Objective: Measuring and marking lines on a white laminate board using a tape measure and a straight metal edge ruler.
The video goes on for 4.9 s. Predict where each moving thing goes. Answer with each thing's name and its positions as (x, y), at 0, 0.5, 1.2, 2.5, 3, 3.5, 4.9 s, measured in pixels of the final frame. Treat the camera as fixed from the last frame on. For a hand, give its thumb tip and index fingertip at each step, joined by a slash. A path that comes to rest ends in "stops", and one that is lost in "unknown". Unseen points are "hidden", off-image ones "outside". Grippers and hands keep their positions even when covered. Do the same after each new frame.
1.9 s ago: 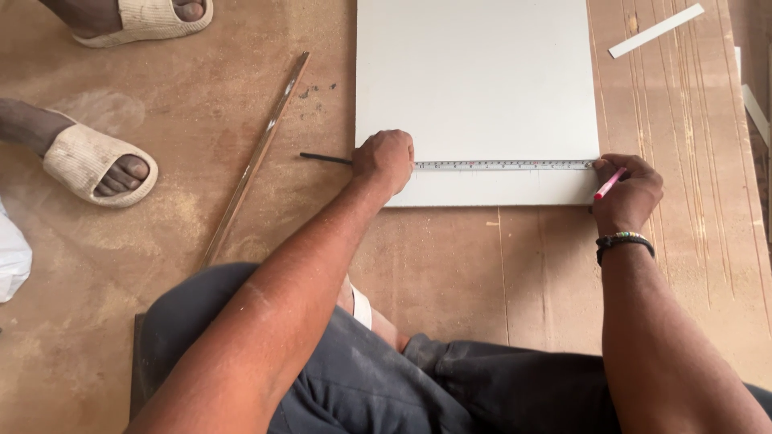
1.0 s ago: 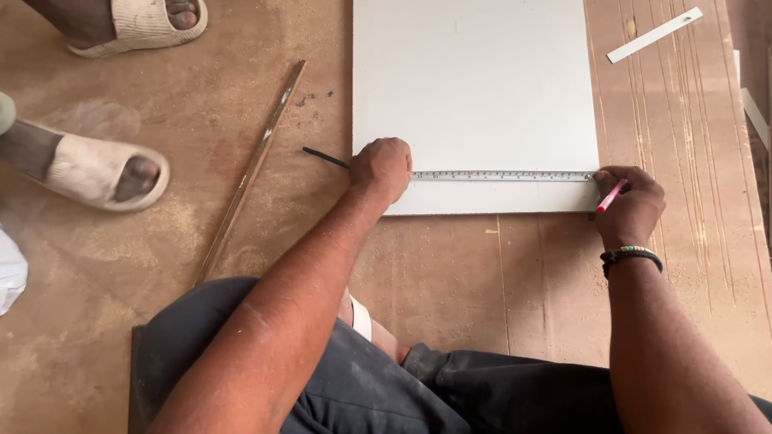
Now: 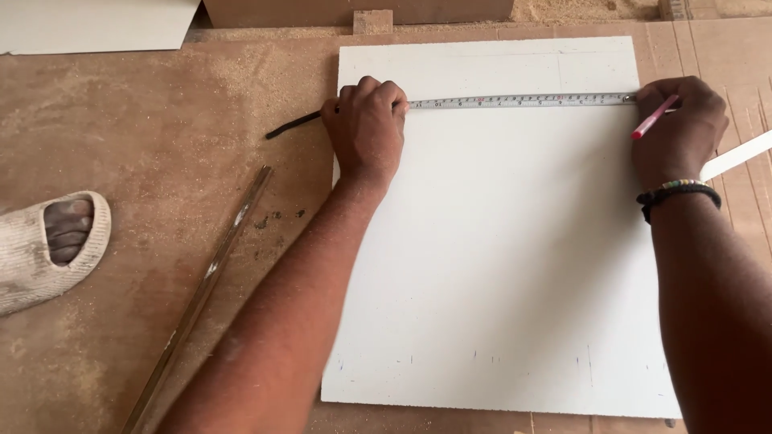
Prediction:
tape measure with black strap: (495, 101) (461, 102) (460, 101) hidden hidden hidden hidden
pink pen: (654, 117) (584, 92) (570, 94) hidden hidden outside (496, 420)
long brown and white straightedge: (199, 299) (199, 299) (199, 299) (199, 299) (199, 299) (298, 158) (475, 220)
left hand: (405, 108)/(397, 110) (406, 107)/(399, 104) (407, 106)/(399, 103) (453, 317)/(383, 188) outside/(143, 425) (273, 264)/(282, 285) (497, 273)/(473, 257)
right hand: (661, 97)/(655, 97) (543, 85)/(535, 90) (523, 102)/(526, 99) unknown

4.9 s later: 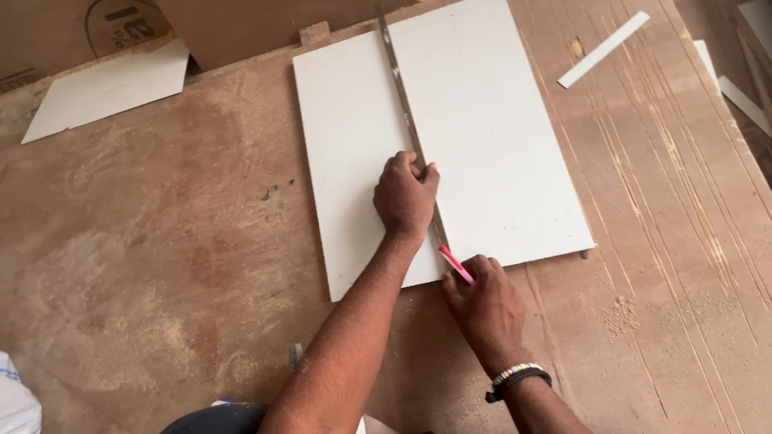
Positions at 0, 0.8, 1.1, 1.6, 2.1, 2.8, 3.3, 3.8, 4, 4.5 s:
pink pen: (457, 265) (454, 259) (453, 260) (450, 258) (455, 245) (463, 245) stops

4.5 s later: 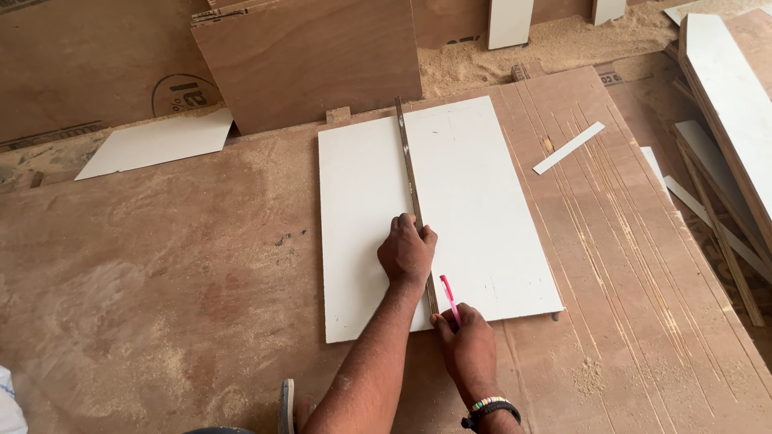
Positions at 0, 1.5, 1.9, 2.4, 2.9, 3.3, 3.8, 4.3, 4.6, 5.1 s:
pink pen: (451, 300) (452, 300) (452, 297) (517, 288) (492, 296) (451, 305) (448, 314) (452, 315) (447, 311) (449, 309)
left hand: (426, 228)/(411, 225) (426, 228)/(412, 211) (430, 255)/(412, 203) (433, 281)/(414, 204) (435, 280)/(414, 205) (438, 270)/(415, 206) (421, 264)/(410, 245) (432, 269)/(419, 223) (433, 268)/(417, 207) (433, 268)/(418, 206)
right hand: (434, 316)/(444, 326) (435, 319)/(444, 327) (434, 313)/(445, 323) (503, 285)/(480, 292) (481, 289)/(469, 292) (435, 326)/(454, 333) (431, 332)/(448, 339) (435, 330)/(450, 336) (435, 325)/(449, 328) (434, 325)/(446, 329)

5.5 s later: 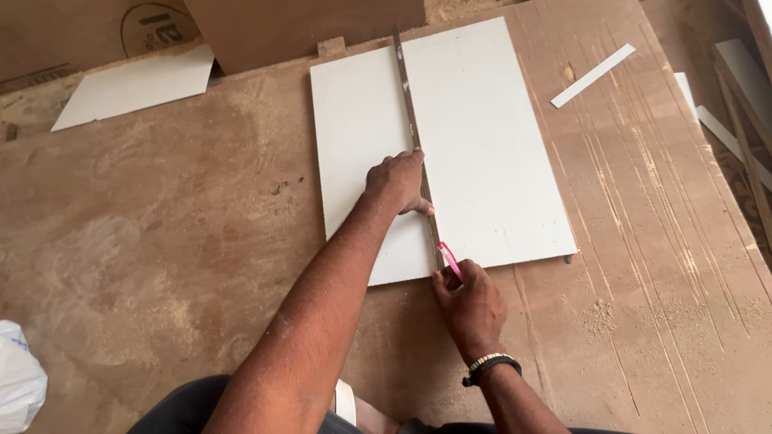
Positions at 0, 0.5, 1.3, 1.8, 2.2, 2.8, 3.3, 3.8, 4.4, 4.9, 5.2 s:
tape measure with black strap: hidden hidden hidden hidden hidden hidden hidden (232, 317) (398, 243) (404, 242) (406, 239)
pink pen: (451, 262) (439, 267) (437, 264) (451, 262) (458, 262) (700, 302) (693, 306) (380, 286) (586, 188) (588, 201) (591, 200)
long brown and white straightedge: (417, 149) (418, 148) (414, 149) (417, 152) (419, 152) (564, 163) (606, 171) (610, 183) stops
left hand: (433, 218)/(414, 151) (429, 219)/(413, 150) (427, 219)/(410, 157) (430, 221)/(413, 158) (433, 221)/(415, 157) (294, 251)/(271, 207) (225, 373)/(201, 339) (284, 298)/(289, 284) (325, 271)/(314, 251) (307, 261)/(303, 253) (301, 257)/(303, 251)
right hand: (435, 276)/(450, 282) (431, 279)/(446, 285) (423, 283)/(438, 286) (430, 279)/(443, 281) (437, 278)/(448, 281) (632, 307)/(643, 313) (608, 269)/(627, 263) (372, 303)/(360, 304) (555, 203)/(548, 212) (565, 213)/(570, 218) (566, 211)/(571, 218)

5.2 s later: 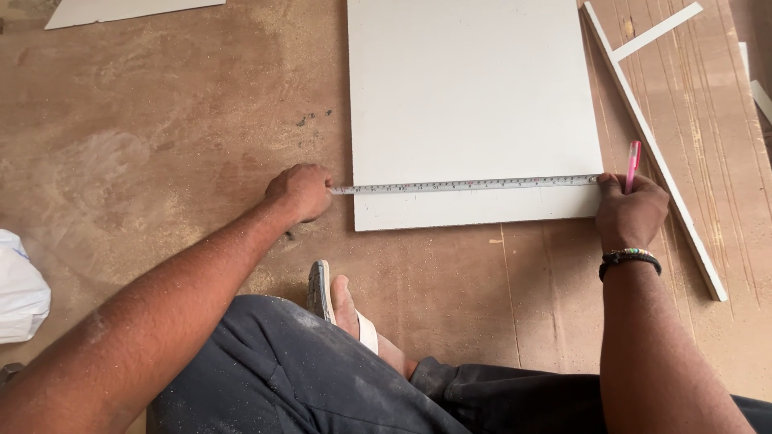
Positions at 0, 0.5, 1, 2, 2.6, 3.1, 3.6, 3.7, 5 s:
tape measure with black strap: (446, 186) (373, 189) (209, 311) (215, 302) stops
pink pen: (632, 168) (736, 179) (607, 200) (473, 225) (477, 227) (474, 227) (484, 225) (490, 219) (482, 215)
long brown and white straightedge: (654, 149) (629, 137) (594, 178) (452, 105) (448, 118) stops
left hand: (322, 199)/(324, 194) (343, 184)/(314, 156) (254, 258)/(217, 224) (459, 89)/(449, 62) (451, 83)/(441, 62) stops
right hand: (603, 177)/(606, 185) (677, 197)/(708, 209) (567, 211)/(584, 222) (461, 235)/(466, 246) (463, 236)/(468, 252) (464, 231)/(470, 253) (464, 235)/(477, 256) (466, 233)/(478, 249) (461, 229)/(473, 245)

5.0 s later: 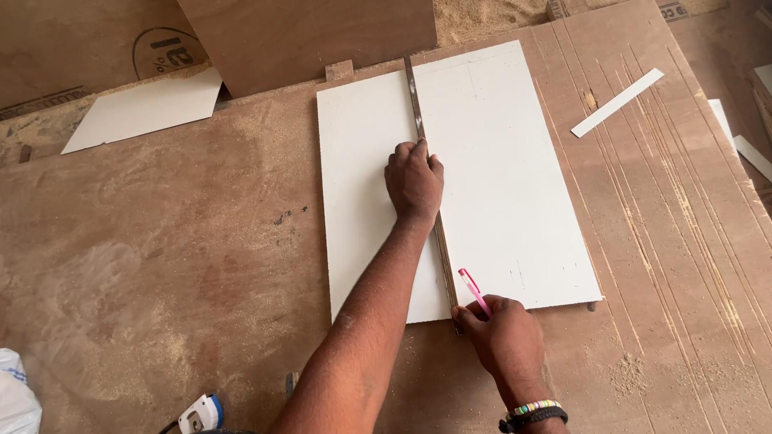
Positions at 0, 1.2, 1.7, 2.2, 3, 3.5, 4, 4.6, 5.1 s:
pink pen: (475, 293) (475, 293) (475, 291) (476, 290) (468, 292) (469, 294) (472, 295) (470, 292) (512, 275)
left hand: (433, 158)/(421, 145) (433, 157)/(423, 145) (432, 155)/(423, 144) (435, 156)/(425, 143) (436, 158)/(426, 146) (437, 160)/(427, 147) (437, 163)/(427, 146) (441, 234)/(424, 140) (445, 230)/(423, 142)
right hand: (454, 311)/(471, 326) (453, 311)/(471, 326) (453, 309)/(470, 323) (454, 307)/(470, 322) (449, 322)/(467, 325) (451, 322)/(468, 325) (455, 317)/(472, 323) (454, 317)/(471, 324) (500, 263)/(486, 268)

